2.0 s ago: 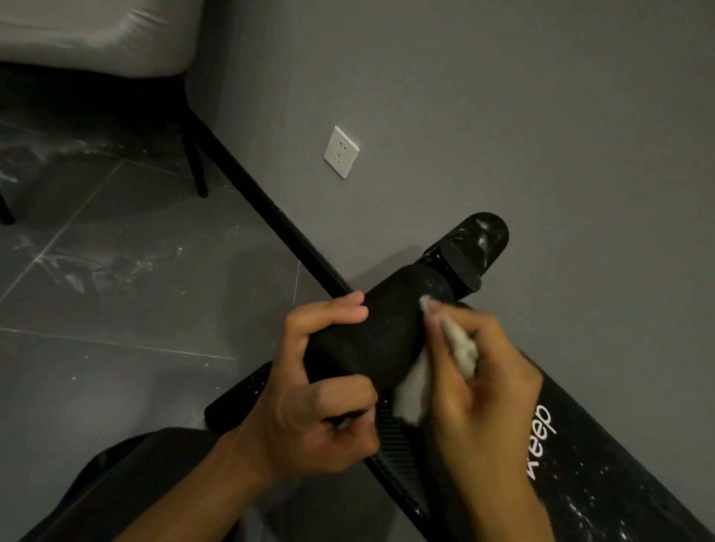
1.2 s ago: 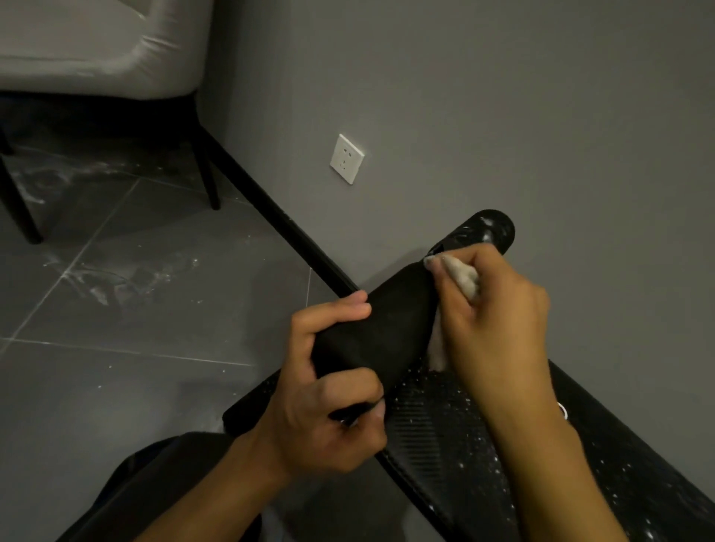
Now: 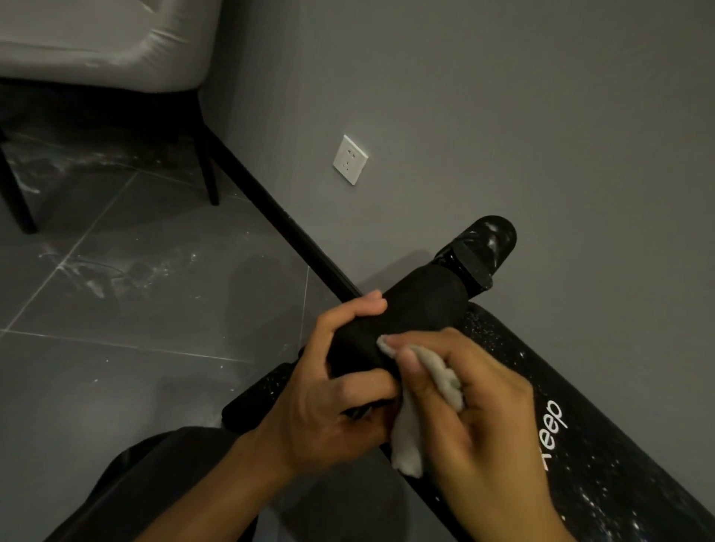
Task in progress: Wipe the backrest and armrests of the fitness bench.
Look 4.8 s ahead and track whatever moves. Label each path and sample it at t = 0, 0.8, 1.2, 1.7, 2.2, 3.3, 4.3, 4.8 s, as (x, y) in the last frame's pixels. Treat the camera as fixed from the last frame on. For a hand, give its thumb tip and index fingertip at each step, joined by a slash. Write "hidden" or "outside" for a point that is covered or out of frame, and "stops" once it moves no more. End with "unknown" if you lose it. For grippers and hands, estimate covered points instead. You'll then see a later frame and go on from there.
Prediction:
white cleaning cloth: (427, 382) (435, 396) (430, 411) (434, 416) (445, 382) (514, 312) (544, 283) (511, 246)
left hand: (405, 393)/(398, 386) (406, 405)/(381, 345) (404, 411)/(381, 342) (403, 404)/(380, 347) (395, 394)/(376, 350) (478, 318)/(461, 283) (483, 321)/(466, 274) (498, 282)/(469, 253)
right hand: (405, 344)/(388, 339) (406, 369)/(392, 364) (403, 383)/(399, 369) (403, 392)/(404, 382) (426, 359)/(426, 359) (501, 298)/(493, 281) (530, 263)/(526, 258) (499, 237)/(499, 231)

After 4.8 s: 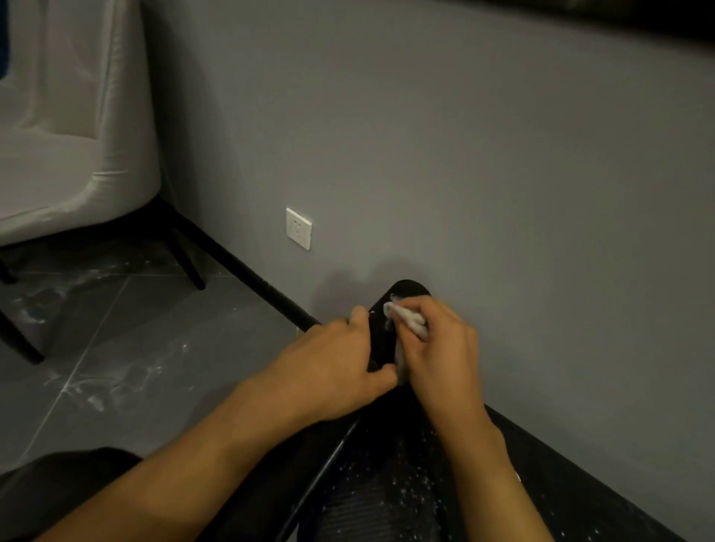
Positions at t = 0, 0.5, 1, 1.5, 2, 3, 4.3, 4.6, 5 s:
white cleaning cloth: (407, 322) (408, 313) (420, 311) (420, 305) (424, 309) (420, 314) (411, 328) (420, 315) (405, 320)
left hand: (396, 365)/(371, 334) (390, 336)/(370, 324) (396, 353)/(378, 311) (384, 356)/(379, 316) (382, 355)/(378, 316) (401, 391)/(408, 346) (385, 390)/(405, 358) stops
right hand: (395, 314)/(391, 310) (396, 304)/(389, 302) (406, 296)/(402, 296) (410, 288)/(407, 290) (413, 293)/(410, 295) (410, 298)/(405, 301) (395, 318)/(390, 315) (402, 301)/(402, 302) (388, 309)/(385, 310)

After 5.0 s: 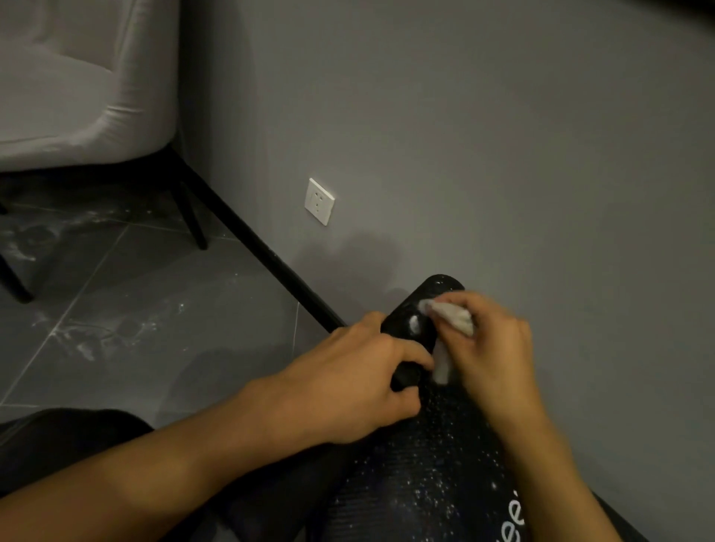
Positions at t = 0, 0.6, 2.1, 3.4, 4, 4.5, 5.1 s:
white cleaning cloth: (449, 321) (453, 322) (443, 359) (463, 338) (437, 361) (436, 363) (446, 371)
left hand: (424, 392)/(444, 357) (422, 390)/(443, 358) (423, 392)/(432, 371) (436, 386)/(432, 330) (426, 359)/(426, 304) (401, 320)/(443, 293) (407, 334)/(438, 294)
right hand: (432, 306)/(429, 307) (436, 309)/(428, 306) (423, 347)/(412, 339) (464, 345)/(514, 278) (432, 350)/(432, 342) (420, 357)/(413, 340) (428, 362)/(422, 354)

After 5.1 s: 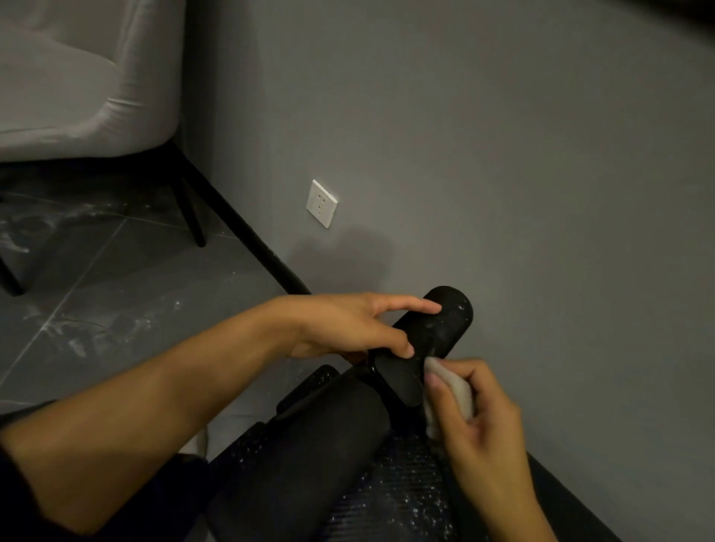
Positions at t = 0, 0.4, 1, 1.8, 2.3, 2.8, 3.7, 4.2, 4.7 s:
white cleaning cloth: (450, 390) (449, 391) (475, 326) (467, 352) (448, 347) (449, 328) (442, 385) (449, 358) (460, 341)
left hand: (410, 348)/(443, 307) (405, 336)/(443, 311) (406, 340)/(443, 310) (404, 339)/(443, 309) (409, 344)/(439, 314) (408, 342)/(430, 311) (392, 342)/(426, 309) (392, 340)/(428, 308) (399, 341)/(428, 308)
right hand: (432, 379)/(426, 370) (428, 380)/(423, 374) (455, 315)/(453, 311) (449, 342)/(443, 332) (430, 341)/(421, 330) (435, 327)/(426, 319) (424, 375)/(411, 371) (436, 346)/(424, 340) (442, 334)/(436, 326)

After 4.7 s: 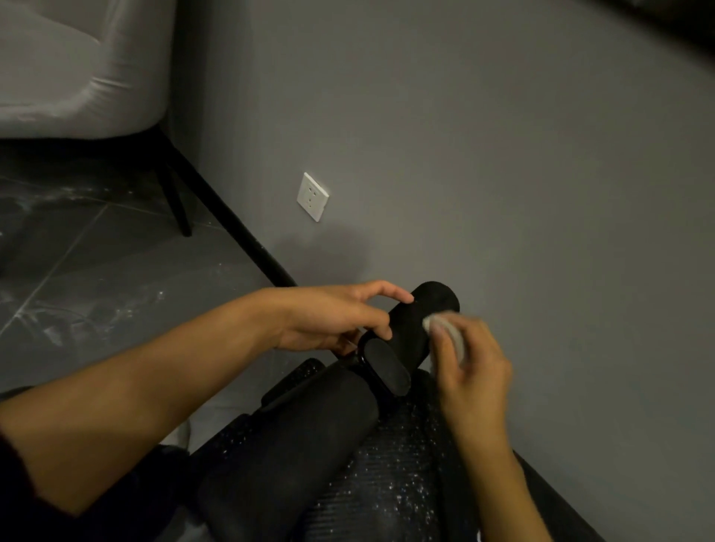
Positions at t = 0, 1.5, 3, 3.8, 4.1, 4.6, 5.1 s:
white cleaning cloth: (447, 334) (444, 316) (447, 302) (439, 332) (451, 289) stops
left hand: (388, 334)/(417, 302) (409, 352)/(418, 297) stops
right hand: (430, 327)/(424, 320) (423, 310)/(418, 310) (430, 300)/(425, 300) (422, 330)/(416, 327) (442, 288)/(439, 289) (440, 288)/(437, 290) (437, 288)/(433, 286)

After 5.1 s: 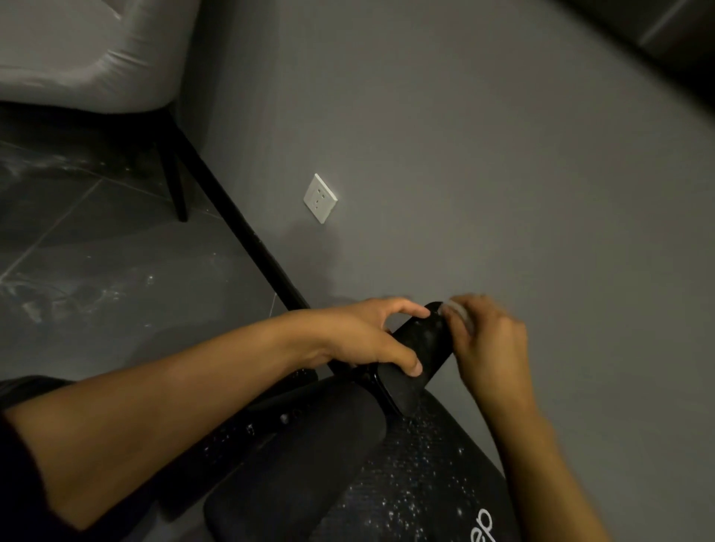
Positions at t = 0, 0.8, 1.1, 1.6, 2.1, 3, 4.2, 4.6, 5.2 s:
white cleaning cloth: (456, 313) (434, 315) (448, 292) (458, 327) (442, 328) (430, 367) (465, 306) (459, 335) (462, 308)
left hand: (417, 371)/(433, 313) (389, 345)/(419, 321) (395, 345)/(408, 332) (414, 358)/(413, 319) (386, 334)/(413, 318) (393, 336)/(410, 326) (403, 346)/(409, 324) (414, 361)/(417, 318) (418, 364)/(417, 314)
right hand: (446, 309)/(443, 307) (425, 312)/(424, 319) (437, 293)/(438, 299) (445, 323)/(439, 319) (426, 320)/(423, 317) (415, 353)/(407, 352) (455, 300)/(449, 303) (442, 326)/(440, 325) (448, 298)/(445, 307)

